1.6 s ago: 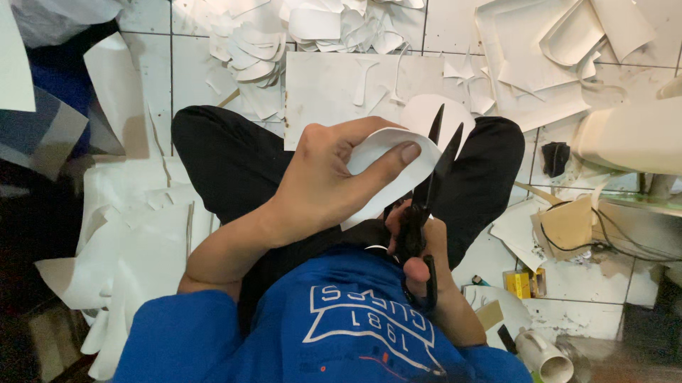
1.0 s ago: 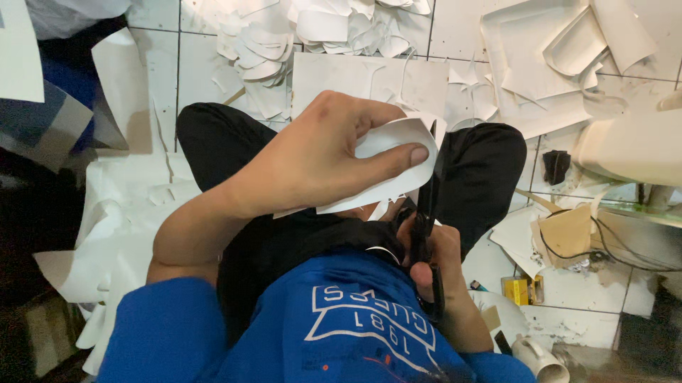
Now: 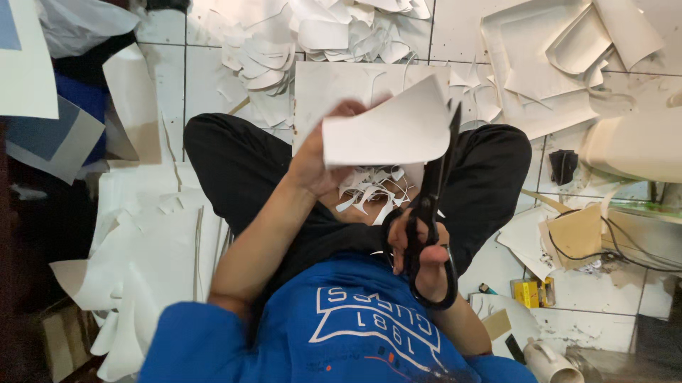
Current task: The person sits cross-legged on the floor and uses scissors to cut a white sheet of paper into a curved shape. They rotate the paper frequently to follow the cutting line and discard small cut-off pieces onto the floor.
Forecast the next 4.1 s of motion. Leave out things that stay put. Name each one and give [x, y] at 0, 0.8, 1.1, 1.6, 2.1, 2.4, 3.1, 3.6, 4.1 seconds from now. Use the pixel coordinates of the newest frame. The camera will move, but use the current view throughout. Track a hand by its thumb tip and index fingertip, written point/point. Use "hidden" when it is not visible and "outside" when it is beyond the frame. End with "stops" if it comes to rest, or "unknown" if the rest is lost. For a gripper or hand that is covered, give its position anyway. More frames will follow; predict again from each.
black scissors: [428, 200] [399, 202] [404, 204] [409, 208] [412, 210] [410, 213] [408, 211] [409, 211] [411, 218]
small white paper piece: [389, 130] [335, 129] [336, 145] [344, 142] [343, 133] [341, 126] [339, 115] [351, 115] [365, 107]
left hand: [355, 127]/[367, 117] [390, 149]/[378, 117] [399, 169]/[392, 139] [400, 174]/[394, 141] [398, 178]/[397, 137] [396, 177]/[394, 130] [395, 163]/[386, 118] [401, 166]/[390, 104] [388, 173]/[408, 93]
right hand: [448, 265]/[399, 254] [396, 260]/[383, 245] [402, 265]/[383, 241] [407, 269]/[393, 250] [412, 269]/[396, 255] [414, 273]/[396, 258] [409, 278]/[392, 252] [410, 277]/[392, 252] [411, 280]/[402, 262]

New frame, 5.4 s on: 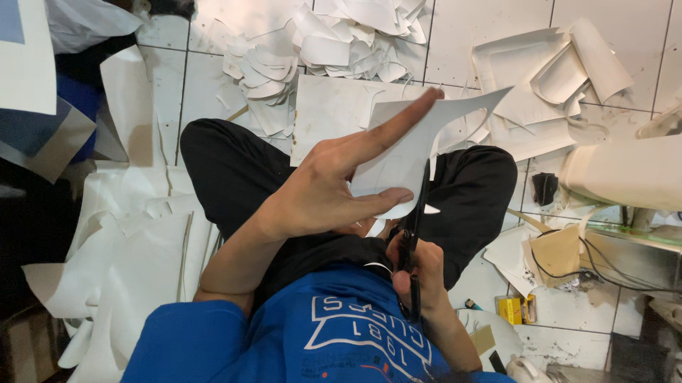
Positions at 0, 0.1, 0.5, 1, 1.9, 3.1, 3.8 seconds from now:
black scissors: [410, 234] [411, 234] [417, 238] [417, 238] [539, 174] [412, 219] [415, 217]
small white paper piece: [403, 154] [403, 155] [408, 184] [406, 185] [420, 153] [393, 131] [399, 132]
left hand: [409, 203]/[423, 106] [410, 203]/[425, 108] [416, 226]/[437, 140] [418, 227]/[436, 137] [371, 150]/[350, 88] [409, 170]/[401, 131] [416, 170]/[411, 133]
right hand: [401, 286]/[397, 273] [404, 290]/[394, 273] [414, 285]/[392, 263] [411, 281]/[396, 267] [446, 191]/[471, 185] [407, 271]/[391, 224] [391, 236]/[397, 226]

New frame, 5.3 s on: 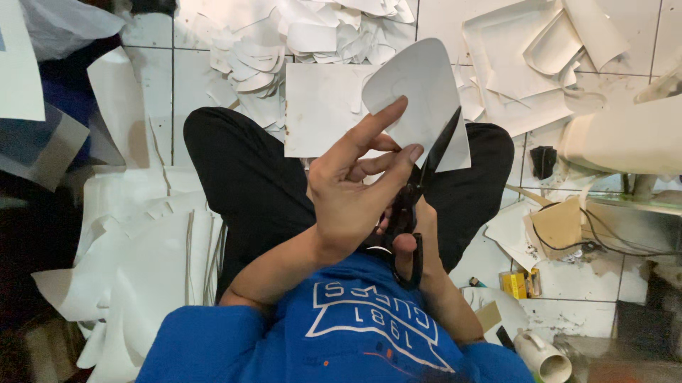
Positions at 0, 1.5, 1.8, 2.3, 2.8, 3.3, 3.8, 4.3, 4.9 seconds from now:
black scissors: [410, 198] [408, 212] [408, 212] [414, 211] [412, 209] [413, 208] [418, 207] stops
small white paper piece: [421, 101] [437, 138] [436, 137] [429, 160] [429, 160] [429, 165] [435, 173] [450, 158] [444, 162]
left hand: [416, 159]/[395, 111] [403, 177]/[420, 109] [403, 176]/[420, 112] [410, 169]/[417, 148] [412, 171]/[412, 149] [406, 161]/[399, 138] [410, 166]/[402, 164] [415, 179]/[404, 182] [413, 169]/[403, 167]
right hand: [409, 255]/[389, 214] [411, 263]/[393, 246] [405, 256]/[398, 253] [419, 266]/[380, 230] [417, 261]/[393, 241] [424, 256]/[389, 211] [431, 256]/[391, 210] [441, 269]/[391, 234] [423, 245]/[393, 211]

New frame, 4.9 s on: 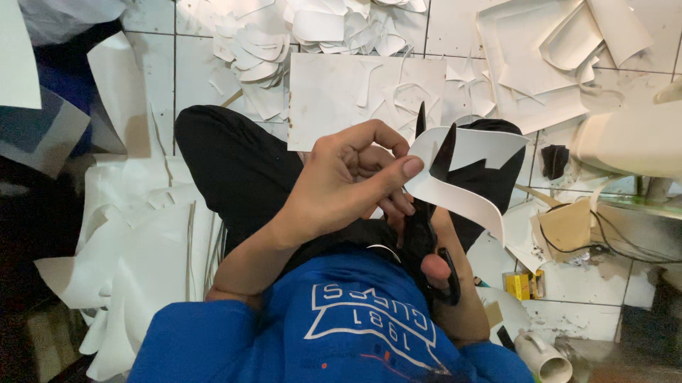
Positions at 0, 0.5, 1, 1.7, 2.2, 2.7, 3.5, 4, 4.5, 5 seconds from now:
small white paper piece: [453, 165] [455, 157] [455, 160] [452, 126] [445, 120] [441, 113] [430, 124] [434, 124] [437, 120] [439, 127]
left hand: [419, 172]/[409, 169] [421, 175]/[413, 170] [418, 169]/[406, 171] [416, 175]/[398, 190] [407, 152]/[409, 124] [404, 157]/[420, 128] [415, 159]/[416, 125] [420, 163]/[412, 125] [423, 164]/[416, 114] [423, 175]/[418, 129]
right hand: [427, 249]/[397, 211] [443, 274]/[404, 240] [426, 252]/[385, 204] [448, 295]/[407, 247] [449, 269]/[416, 244] [449, 263]/[413, 242] [451, 270]/[414, 249] [441, 272]/[409, 243] [420, 259]/[407, 241] [424, 253]/[403, 231]

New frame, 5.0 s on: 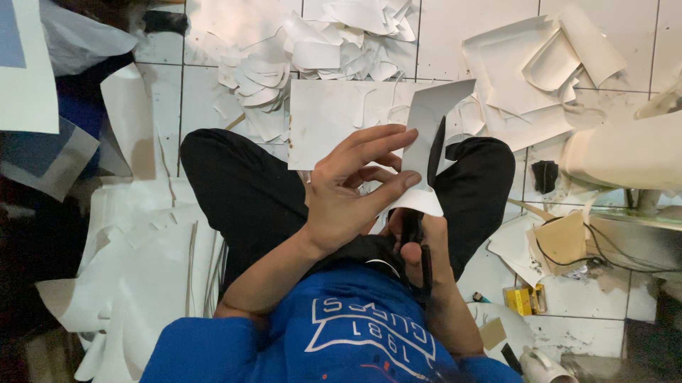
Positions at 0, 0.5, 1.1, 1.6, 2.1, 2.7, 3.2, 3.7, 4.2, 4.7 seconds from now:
black scissors: [416, 218] [417, 220] [423, 200] [417, 198] [423, 196] [453, 197] [505, 196] [468, 169] [532, 176] [511, 127]
small white paper piece: [426, 144] [426, 151] [408, 174] [382, 177] [326, 156] [255, 77] hidden hidden hidden hidden
large white sheet with pencil outlines: hidden hidden [406, 171] [406, 171] [406, 171] [406, 171] [442, 161] [387, 157] [425, 149] [341, 105]
left hand: [414, 187]/[406, 144] [412, 186]/[414, 140] [395, 194]/[414, 153] [356, 184]/[392, 151] [317, 164]/[315, 144] [282, 117]/[260, 107] [423, 192]/[423, 176] [335, 160]/[355, 175] [321, 123]/[332, 81] [357, 131]/[354, 137]
right hand: [418, 260]/[399, 243] [416, 261]/[396, 245] [433, 257]/[403, 232] [425, 250]/[418, 248] [418, 219]/[418, 237] [439, 213]/[442, 225] [481, 212]/[484, 211] [453, 219]/[442, 184] [448, 176]/[487, 156] [468, 149]/[498, 134]

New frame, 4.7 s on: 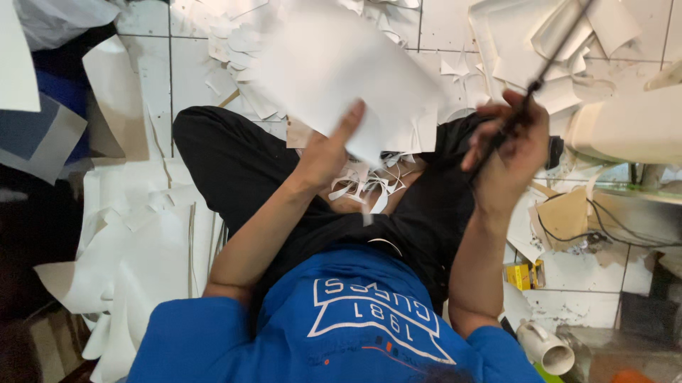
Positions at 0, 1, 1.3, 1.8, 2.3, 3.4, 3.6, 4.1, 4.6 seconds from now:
black scissors: [527, 98] [405, 200] [404, 201] [410, 192] [411, 191] [423, 191] [429, 192] [431, 184] [432, 183]
large white sheet with pencil outlines: [346, 74] [324, 115] [325, 112] [322, 117] [316, 109] [350, 115] [361, 121] [367, 100] [336, 133]
left hand: [362, 105]/[356, 113] [392, 148]/[377, 115] [393, 150]/[377, 117] [404, 152]/[387, 119] [404, 142]/[400, 124] [414, 165]/[409, 133] [428, 171]/[414, 158] [407, 171]/[394, 139] [412, 176]/[392, 152]
right hand: [480, 123]/[513, 107] [400, 249]/[382, 203] [399, 260]/[385, 216] [399, 256]/[389, 224] [392, 251]/[391, 228] [413, 245]/[399, 227] [423, 244]/[405, 218] [424, 243]/[401, 215] [430, 240]/[400, 213]

